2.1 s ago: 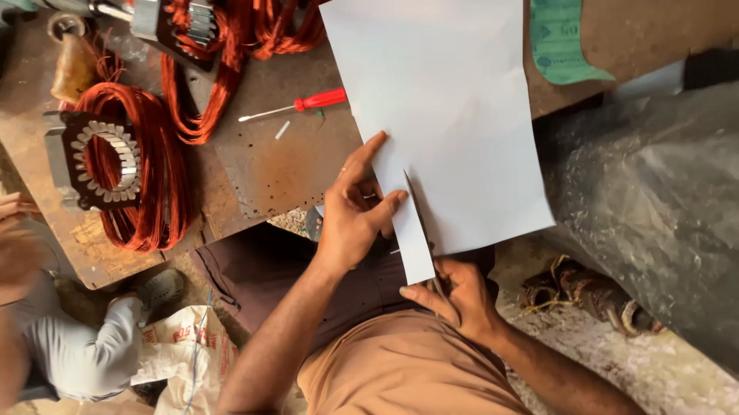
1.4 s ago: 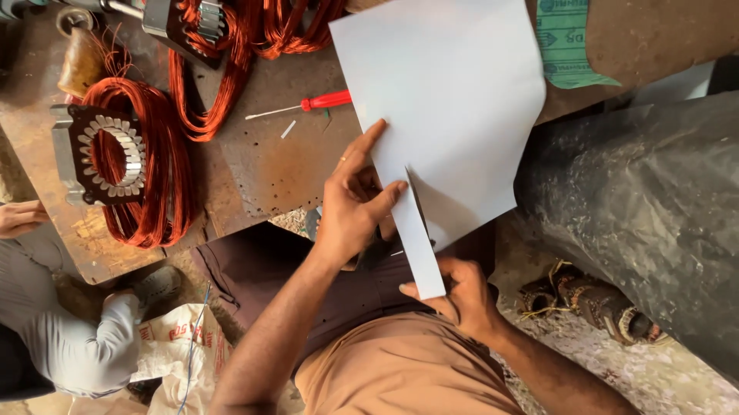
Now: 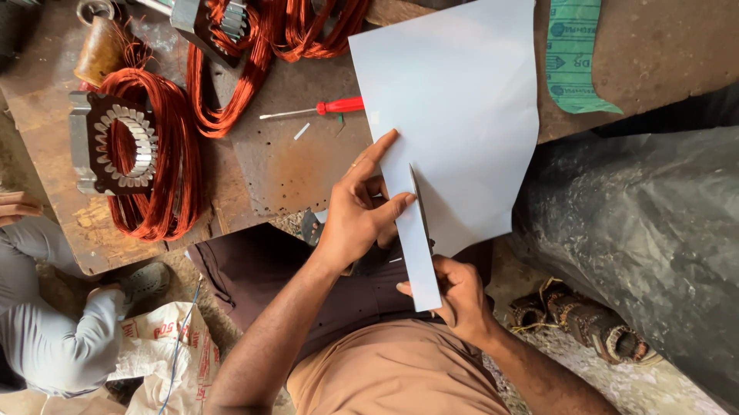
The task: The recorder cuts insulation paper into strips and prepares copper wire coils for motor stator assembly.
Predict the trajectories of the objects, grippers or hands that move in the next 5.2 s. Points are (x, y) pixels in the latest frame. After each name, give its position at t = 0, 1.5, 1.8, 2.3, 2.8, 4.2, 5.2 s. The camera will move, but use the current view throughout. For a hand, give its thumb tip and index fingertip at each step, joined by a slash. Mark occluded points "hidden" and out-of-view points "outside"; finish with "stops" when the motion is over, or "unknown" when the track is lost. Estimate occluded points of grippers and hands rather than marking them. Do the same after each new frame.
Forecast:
large metal scissors: (428, 242) (428, 206) (425, 200) (426, 188) (426, 174) (384, 227) (415, 210)
white insulation paper sheet: (453, 124) (464, 113) (459, 114) (461, 119) (465, 122) hidden (479, 48)
long white paper strip: (413, 240) (417, 227) (413, 222) (411, 212) (408, 197) hidden (364, 130)
left hand: (412, 201)/(392, 131) (411, 193)/(391, 120) (407, 192)/(391, 120) (405, 169)/(383, 90) (408, 177)/(387, 94) unknown
right hand: (407, 290)/(418, 286) (404, 257)/(412, 250) (400, 250)/(406, 238) (400, 240)/(404, 225) (398, 224)/(404, 209) (368, 276)/(381, 270) (393, 247)/(393, 244)

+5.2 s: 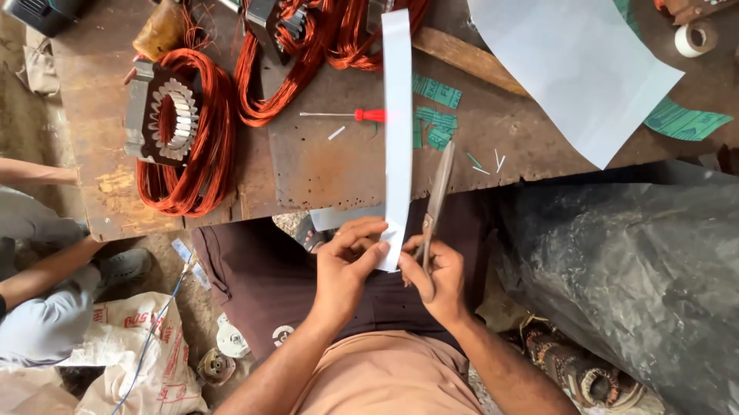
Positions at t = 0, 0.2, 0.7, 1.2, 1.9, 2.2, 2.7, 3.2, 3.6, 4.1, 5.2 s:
large metal scissors: (428, 225) (441, 226) (448, 240) (421, 246) (406, 275) (407, 274) (407, 275) (406, 272) (407, 267) (409, 266) (416, 253)
long white paper strip: (398, 141) (402, 143) (420, 152) (347, 115) (347, 119) (345, 120) (345, 123) (351, 130) (359, 135) (366, 143) (384, 151)
left hand: (382, 246)/(382, 230) (381, 245)/(384, 229) (398, 246)/(405, 226) (383, 209)/(379, 174) (379, 218)/(371, 167) (379, 220)/(370, 168) (378, 221)/(370, 169) (383, 231)/(375, 182) (390, 243)/(383, 192) (395, 259)/(384, 195) (401, 242)/(396, 178)
right hand: (402, 255)/(401, 253) (410, 260)/(409, 245) (408, 267)/(412, 250) (396, 284)/(399, 280) (386, 315)/(401, 305) (387, 314)/(402, 306) (389, 313)/(404, 309) (388, 310)/(405, 306) (388, 306)/(405, 301) (388, 304)/(404, 300) (390, 292)/(400, 280)

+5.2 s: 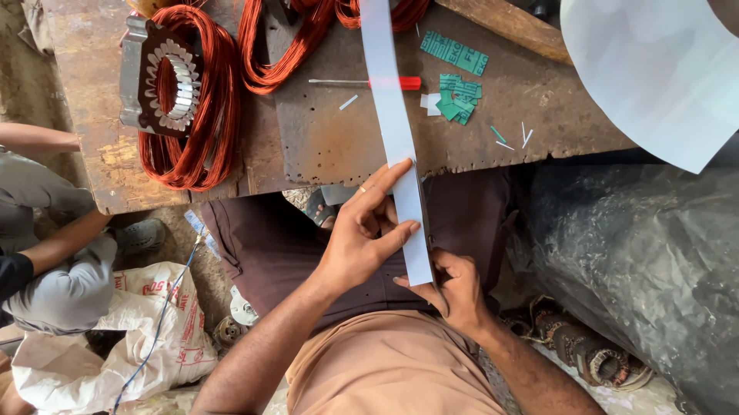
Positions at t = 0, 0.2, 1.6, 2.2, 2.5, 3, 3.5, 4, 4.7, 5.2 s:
large metal scissors: (428, 239) (427, 239) (440, 233) (443, 233) (450, 224) (449, 220) (453, 217) (455, 215) (586, 188) (484, 138)
long white paper strip: (396, 133) (395, 128) (426, 174) (428, 185) (439, 210) (439, 220) (443, 235) (442, 243) (485, 199) (345, 131)
left hand: (414, 230)/(409, 161) (412, 214)/(406, 151) (428, 201)/(426, 132) (432, 195)/(435, 133) (440, 211)/(442, 142) (441, 189)/(442, 116) (446, 213)/(450, 134) (446, 221)/(451, 137) (400, 213)/(401, 199) (419, 217)/(419, 203)
right hand: (402, 279)/(412, 267) (403, 283)/(414, 275) (409, 273)/(420, 263) (413, 270)/(423, 261) (416, 263)/(425, 247) (413, 263)/(425, 250) (419, 257)/(427, 244) (422, 252)/(426, 233) (492, 195)/(510, 184) (437, 177)/(456, 147)

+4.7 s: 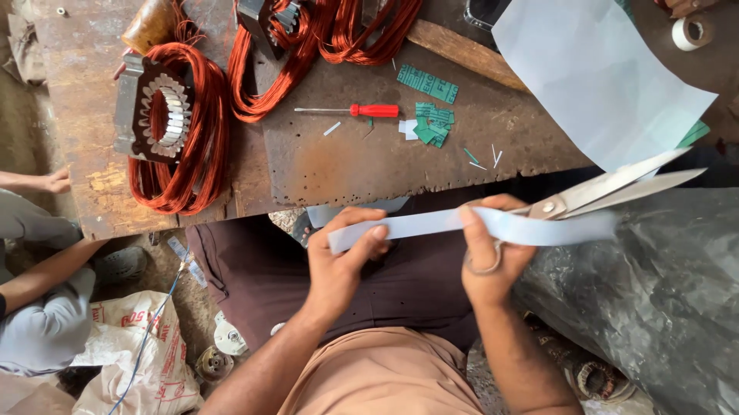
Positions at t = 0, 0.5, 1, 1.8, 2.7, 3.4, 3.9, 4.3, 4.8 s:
large metal scissors: (552, 207) (458, 163) (478, 214) (414, 242) (421, 240) (421, 240) (414, 237) (412, 234) (439, 221)
long white paper strip: (462, 219) (330, 156) (312, 157) (304, 201) (327, 180) (325, 179) (312, 179) (308, 180) (311, 187)
left hand: (383, 233)/(384, 220) (402, 237)/(402, 223) (391, 227)/(388, 214) (404, 191)/(404, 176) (427, 182)/(432, 165) (427, 181)/(432, 165) (415, 178)/(418, 162) (412, 176)/(415, 160) (405, 181)/(414, 168)
right hand: (468, 215)/(484, 205) (416, 199)/(433, 171) (420, 247)/(431, 222) (389, 282)/(400, 278) (387, 276)/(403, 273) (388, 273)/(403, 271) (382, 275)/(396, 260) (380, 269)/(396, 268) (402, 250)/(411, 243)

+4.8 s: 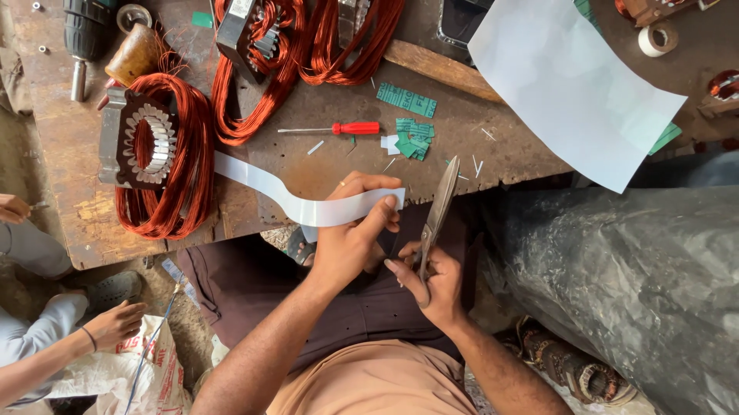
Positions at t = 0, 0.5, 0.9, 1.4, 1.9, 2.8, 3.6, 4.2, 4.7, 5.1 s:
large metal scissors: (428, 234) (452, 216) (520, 163) (517, 146) (513, 145) (540, 146) (540, 144) (433, 203) (393, 228) (391, 230)
long white paper strip: (298, 210) (285, 208) (285, 211) (286, 212) (281, 210) (305, 223) (300, 216) (285, 204) stops
left hand: (391, 199)/(399, 186) (373, 189)/(379, 179) (375, 192)/(380, 182) (374, 192)/(380, 180) (369, 191)/(375, 178) (393, 199)/(400, 187) (391, 192)/(394, 180) (370, 164)/(370, 148) (380, 169)/(378, 154) (377, 170)/(379, 153)
right hand: (393, 265)/(402, 256) (410, 245)/(417, 237) (463, 173)/(474, 169) (463, 160)/(472, 161) (458, 161)/(469, 159) (482, 165)/(493, 163) (482, 164)/(492, 162) (400, 244)/(406, 243) (369, 272)/(381, 258) (367, 266)/(378, 255)

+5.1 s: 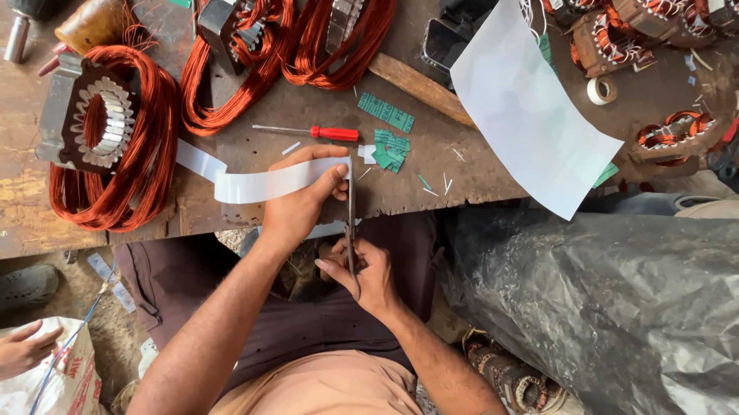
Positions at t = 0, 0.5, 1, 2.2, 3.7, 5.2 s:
large metal scissors: (350, 231) (351, 230) (351, 230) (352, 229) (412, 203) (388, 267)
long white paper strip: (246, 188) (247, 185) (249, 188) (254, 189) (254, 192) (358, 176)
left hand: (343, 168)/(346, 152) (346, 169)/(348, 154) (347, 169)/(348, 154) (347, 170)/(349, 155) (345, 176)/(348, 163) (354, 241)/(356, 194)
right hand: (323, 264)/(335, 255) (324, 263)/(340, 259) (325, 264)/(337, 264) (320, 268)/(334, 253) (366, 232)/(375, 219) (342, 287)/(347, 277)

